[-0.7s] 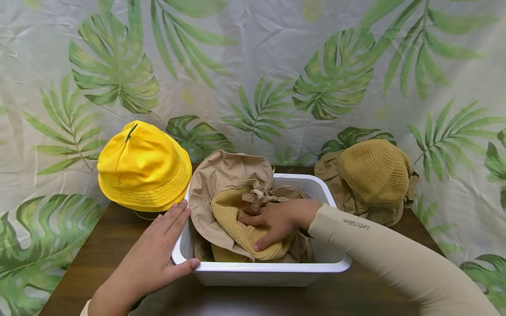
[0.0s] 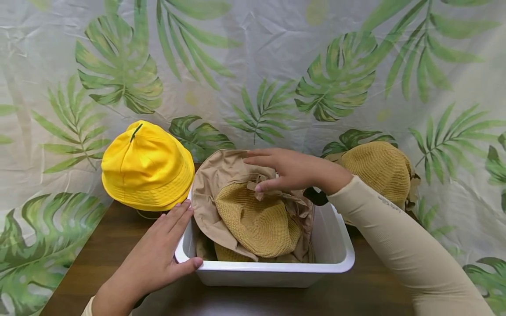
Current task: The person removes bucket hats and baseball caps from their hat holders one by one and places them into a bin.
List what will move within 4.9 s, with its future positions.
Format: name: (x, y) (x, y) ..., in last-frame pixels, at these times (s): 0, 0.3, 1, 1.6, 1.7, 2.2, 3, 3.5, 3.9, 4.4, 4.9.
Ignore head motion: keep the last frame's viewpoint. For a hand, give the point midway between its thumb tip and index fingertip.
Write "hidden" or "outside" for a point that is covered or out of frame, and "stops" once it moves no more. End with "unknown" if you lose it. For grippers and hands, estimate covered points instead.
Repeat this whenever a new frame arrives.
straw bucket hat with beige brim: (249, 212) (248, 213) (246, 220) (243, 225) (243, 226) (240, 229) (251, 225) stops
straw bucket hat with khaki brim: (376, 174) (376, 174) (376, 174) (376, 174) (376, 174) (376, 174) (376, 174) (376, 174) (376, 174) (369, 183) (369, 183)
right hand: (253, 176) (241, 173) (250, 214) (249, 228) (248, 230) (247, 234) (327, 194) (393, 158) (395, 149) (389, 151) (391, 150)

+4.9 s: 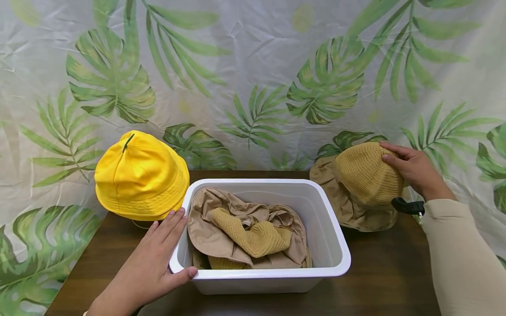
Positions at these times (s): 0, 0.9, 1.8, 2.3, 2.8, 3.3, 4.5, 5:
straw bucket hat with khaki brim: (361, 183) (359, 182) (362, 183) (364, 175) (369, 170) (369, 160) (309, 156) (283, 164)
right hand: (383, 150) (385, 150) (387, 149) (390, 139) (399, 133) (403, 117) (327, 117) (292, 134)

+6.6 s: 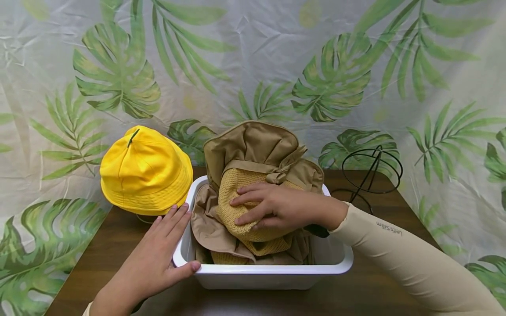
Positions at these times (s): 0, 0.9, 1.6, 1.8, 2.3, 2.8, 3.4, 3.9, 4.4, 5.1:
straw bucket hat with khaki brim: (261, 187) (261, 195) (260, 197) (261, 197) (253, 206) (253, 212) (252, 218) (250, 225) (250, 230) (250, 235)
right hand: (249, 225) (246, 237) (258, 169) (254, 163) (251, 203) unknown

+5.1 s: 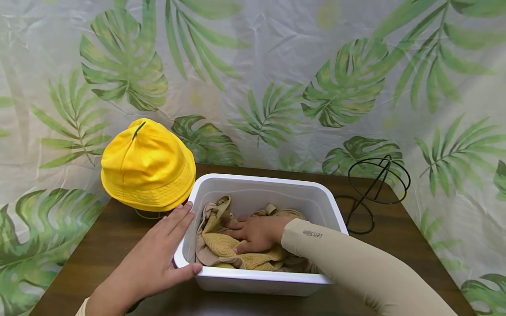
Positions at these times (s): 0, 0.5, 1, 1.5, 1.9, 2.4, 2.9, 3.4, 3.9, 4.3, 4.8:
straw bucket hat with khaki brim: (252, 238) (251, 241) (253, 235) (262, 230) stops
left hand: (204, 238) (204, 237) (204, 238) (204, 237) (204, 238) (204, 238) (204, 238) (204, 236) (181, 182) (167, 136) (159, 128)

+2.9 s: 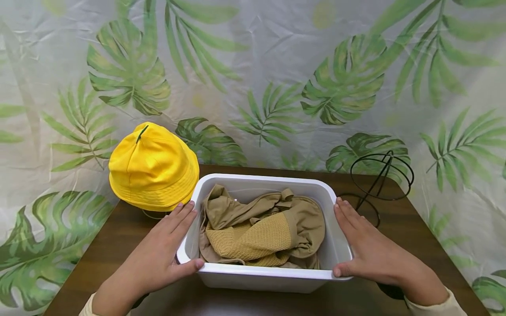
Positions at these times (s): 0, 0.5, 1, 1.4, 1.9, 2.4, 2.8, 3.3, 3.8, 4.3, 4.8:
yellow bucket hat with green sprout: (153, 167) (153, 167) (153, 167) (153, 167) (157, 167) (157, 167) (157, 167) (157, 166) (157, 163) (157, 155) (175, 141)
left hand: (204, 236) (204, 233) (181, 181) (168, 138) (161, 130) (156, 125) (156, 126) (157, 127) (155, 121) (160, 108) (176, 86)

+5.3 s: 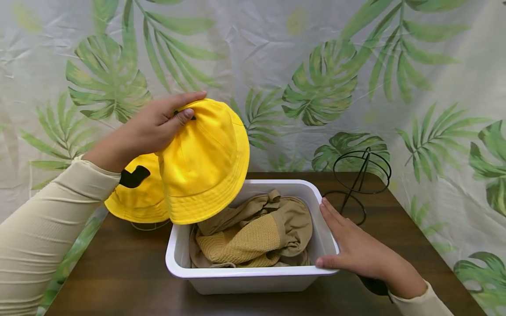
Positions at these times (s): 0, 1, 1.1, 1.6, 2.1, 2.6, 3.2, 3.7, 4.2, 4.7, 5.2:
yellow bucket hat with green sprout: (203, 162) (255, 202) (256, 208) (249, 223) (248, 232) (244, 226) (249, 223) (245, 212) (242, 207) (243, 210) (244, 212)
left hand: (205, 106) (274, 141) (278, 146) (269, 172) (276, 180) (268, 182) (270, 173) (269, 172) (258, 163) (260, 172) (263, 171)

